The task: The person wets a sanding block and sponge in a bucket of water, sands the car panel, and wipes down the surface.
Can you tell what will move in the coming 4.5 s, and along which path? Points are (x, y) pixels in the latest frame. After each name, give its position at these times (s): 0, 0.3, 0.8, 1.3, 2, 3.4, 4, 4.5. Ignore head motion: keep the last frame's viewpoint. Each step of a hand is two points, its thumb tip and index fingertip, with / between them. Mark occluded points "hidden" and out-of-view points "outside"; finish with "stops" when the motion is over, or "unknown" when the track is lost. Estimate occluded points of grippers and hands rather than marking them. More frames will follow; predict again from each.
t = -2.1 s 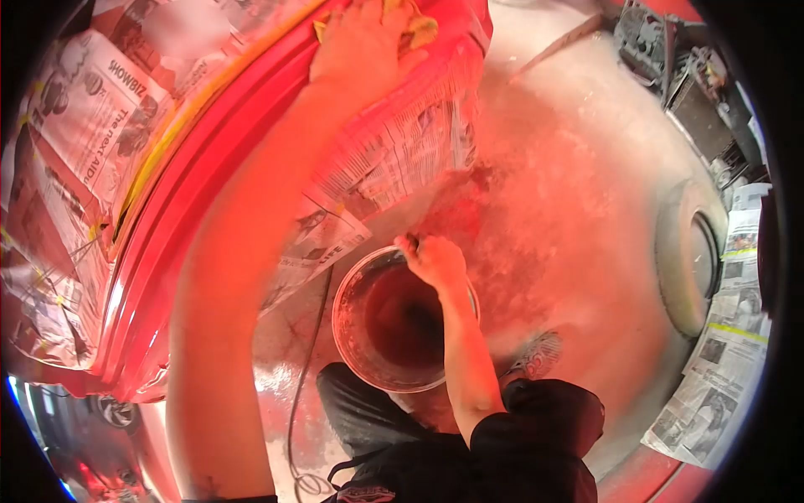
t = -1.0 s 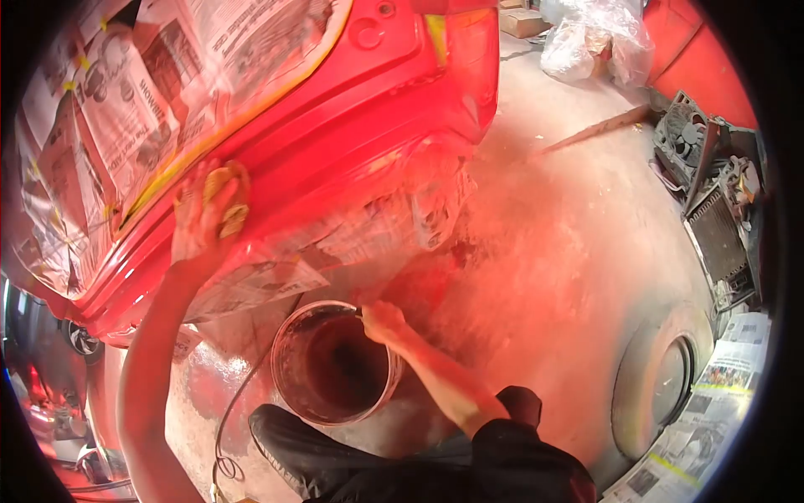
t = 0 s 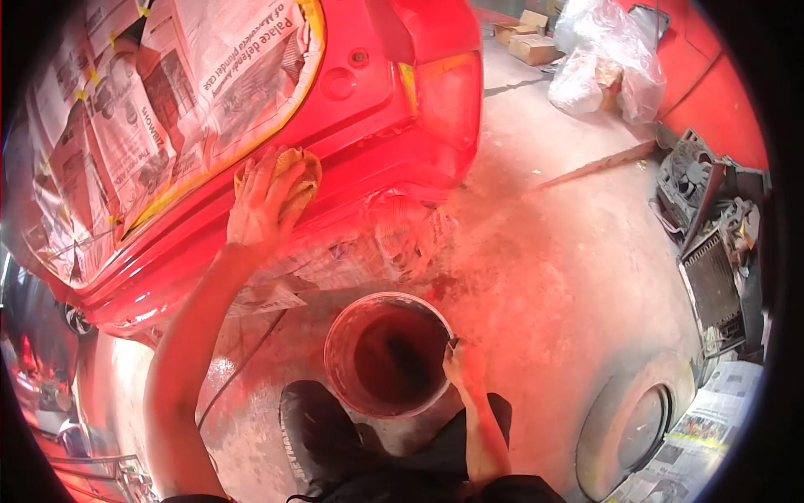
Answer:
yellow cloth: (289, 179) (377, 131) (305, 193) (193, 251) (221, 234) stops
dark sanding pad with yellow sponge: (452, 343) (454, 343) (437, 333) (402, 285) (327, 181) (376, 151) (408, 130) (396, 128)
left hand: (297, 199)/(302, 161) (394, 145)/(392, 118) (306, 223)/(318, 196) (205, 283)/(201, 255) (226, 269)/(227, 239) stops
right hand: (450, 347)/(452, 344) (451, 345)/(453, 344) (424, 352)/(435, 329) (368, 351)/(386, 336) (338, 211)/(333, 180) (358, 149)/(371, 141) (385, 132)/(397, 124) (370, 147)/(377, 135)

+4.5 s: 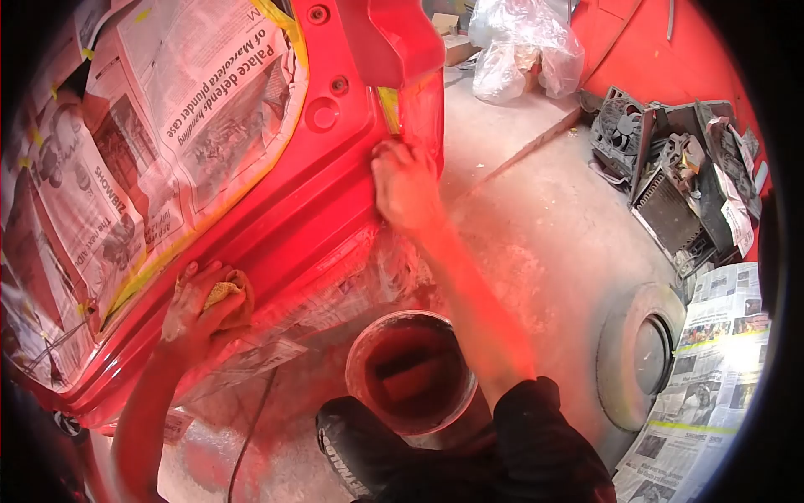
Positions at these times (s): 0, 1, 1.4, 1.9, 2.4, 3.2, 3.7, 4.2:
dark sanding pad with yellow sponge: (388, 152) (397, 141) (398, 150) (389, 162) (397, 148) (341, 195) (391, 146) (392, 149)
right hand: (366, 175)/(368, 162) (376, 160)/(381, 151) (382, 156)/(385, 150) (386, 175)/(387, 162) (384, 162)/(386, 152) (338, 206)/(342, 200) (374, 154)/(380, 150) (367, 175)/(370, 167)

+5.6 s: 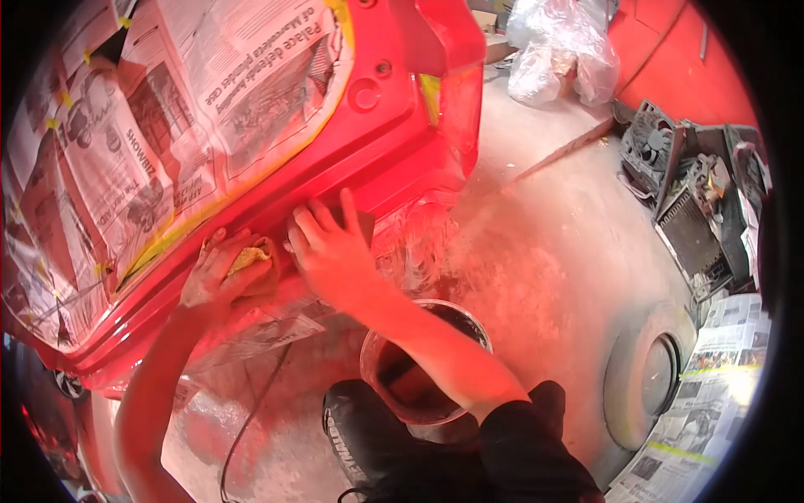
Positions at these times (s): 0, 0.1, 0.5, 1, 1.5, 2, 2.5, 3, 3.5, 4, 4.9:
yellow cloth: (250, 263) (251, 265) (252, 266) (249, 267) (403, 148) (441, 169) (426, 180) (191, 330) (100, 339) (97, 332) (94, 331)
dark sanding pad with yellow sponge: (337, 224) (364, 183) (430, 132) (448, 153) (450, 357) (455, 353) (460, 350) (450, 363) hidden hidden hidden
left hand: (262, 300)/(264, 266) (262, 301)/(263, 265) (261, 300)/(262, 265) (257, 296)/(259, 260) (413, 161)/(409, 141) (443, 193)/(450, 150) (435, 206)/(419, 153) (210, 339)/(177, 306) (102, 341)/(91, 336) (101, 321)/(94, 327) (101, 320)/(90, 317)
right hand: (303, 237)/(310, 227) (354, 197)/(359, 190) (403, 151)/(410, 146) (434, 162)/(439, 159) (449, 364)/(450, 359) (453, 357)/(453, 356) (456, 352)/(457, 354) (446, 362)/(452, 364) (432, 349)/(439, 349) (410, 366)/(410, 348) (426, 372)/(419, 370)

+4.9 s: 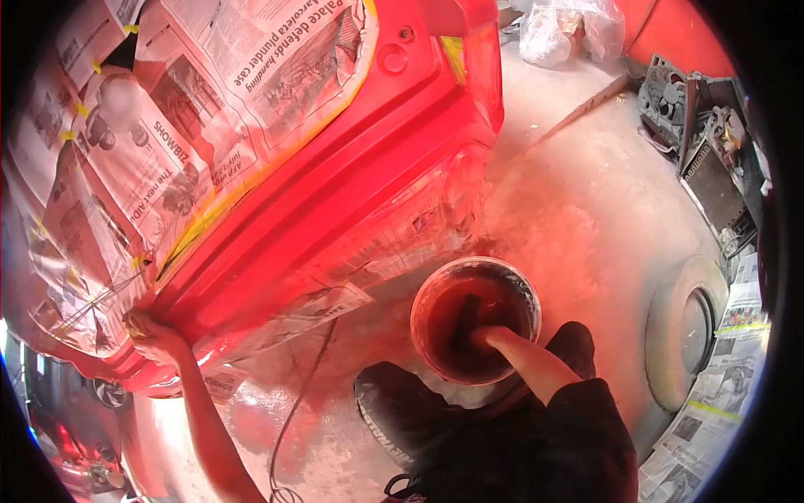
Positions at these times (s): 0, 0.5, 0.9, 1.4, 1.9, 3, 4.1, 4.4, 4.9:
dark sanding pad with yellow sponge: hidden (483, 321) (472, 325) (338, 134) (375, 108) (402, 89) (416, 84) (427, 71) (434, 60)
left hand: (141, 314)/(129, 315) (141, 317)/(130, 313) (144, 312)/(132, 322) (144, 318)/(129, 325) (144, 313)/(132, 327) (144, 314)/(133, 328) (145, 313)/(136, 333) (143, 314)/(133, 328) (143, 311)/(132, 323)
right hand: (474, 333)/(467, 333) (469, 330)/(478, 332) (469, 323)/(471, 324) (310, 152)/(363, 133) (361, 104)/(400, 103) (368, 104)/(416, 94) (389, 95)/(435, 88) (400, 84)/(444, 77) (412, 70)/(438, 67)

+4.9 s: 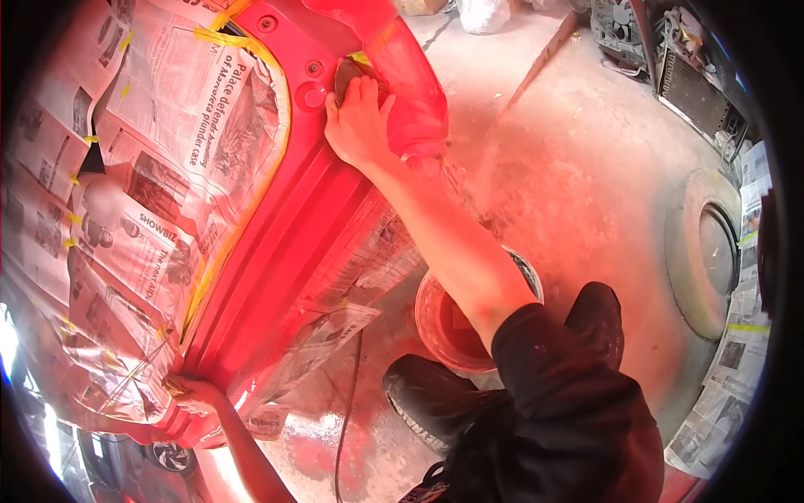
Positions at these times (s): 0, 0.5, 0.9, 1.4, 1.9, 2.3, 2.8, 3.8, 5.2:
dark sanding pad with yellow sponge: (348, 80) (354, 91) (340, 103) (352, 92) (356, 88) (332, 79) (341, 76) (328, 125) (351, 88)
right hand: (330, 99)/(356, 85) (330, 116)/(369, 91) (321, 124)/(362, 96) (336, 113)/(365, 92) (349, 116)/(361, 88) (345, 100)/(342, 68) (352, 100)/(352, 71) (309, 157)/(345, 118) (329, 114)/(366, 89)

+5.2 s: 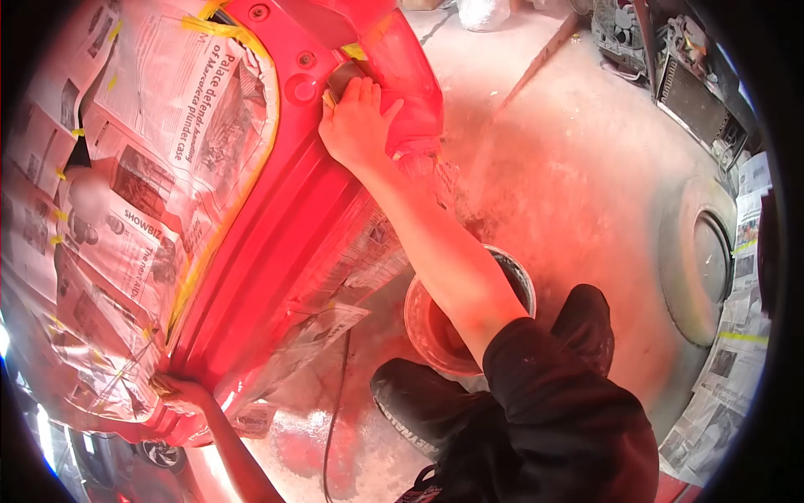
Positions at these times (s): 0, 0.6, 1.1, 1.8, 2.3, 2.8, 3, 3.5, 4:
dark sanding pad with yellow sponge: (344, 82) (345, 71) (348, 76) (258, 208) (254, 215) (295, 141) (278, 170) (302, 134) (325, 69)
right hand: (320, 109)/(360, 83) (324, 93)/(352, 79) (326, 99)/(363, 84) (250, 214)/(295, 176) (242, 225)/(287, 184) (272, 166)/(322, 132) (265, 189)/(310, 146) (291, 144)/(333, 110) (317, 102)/(344, 67)

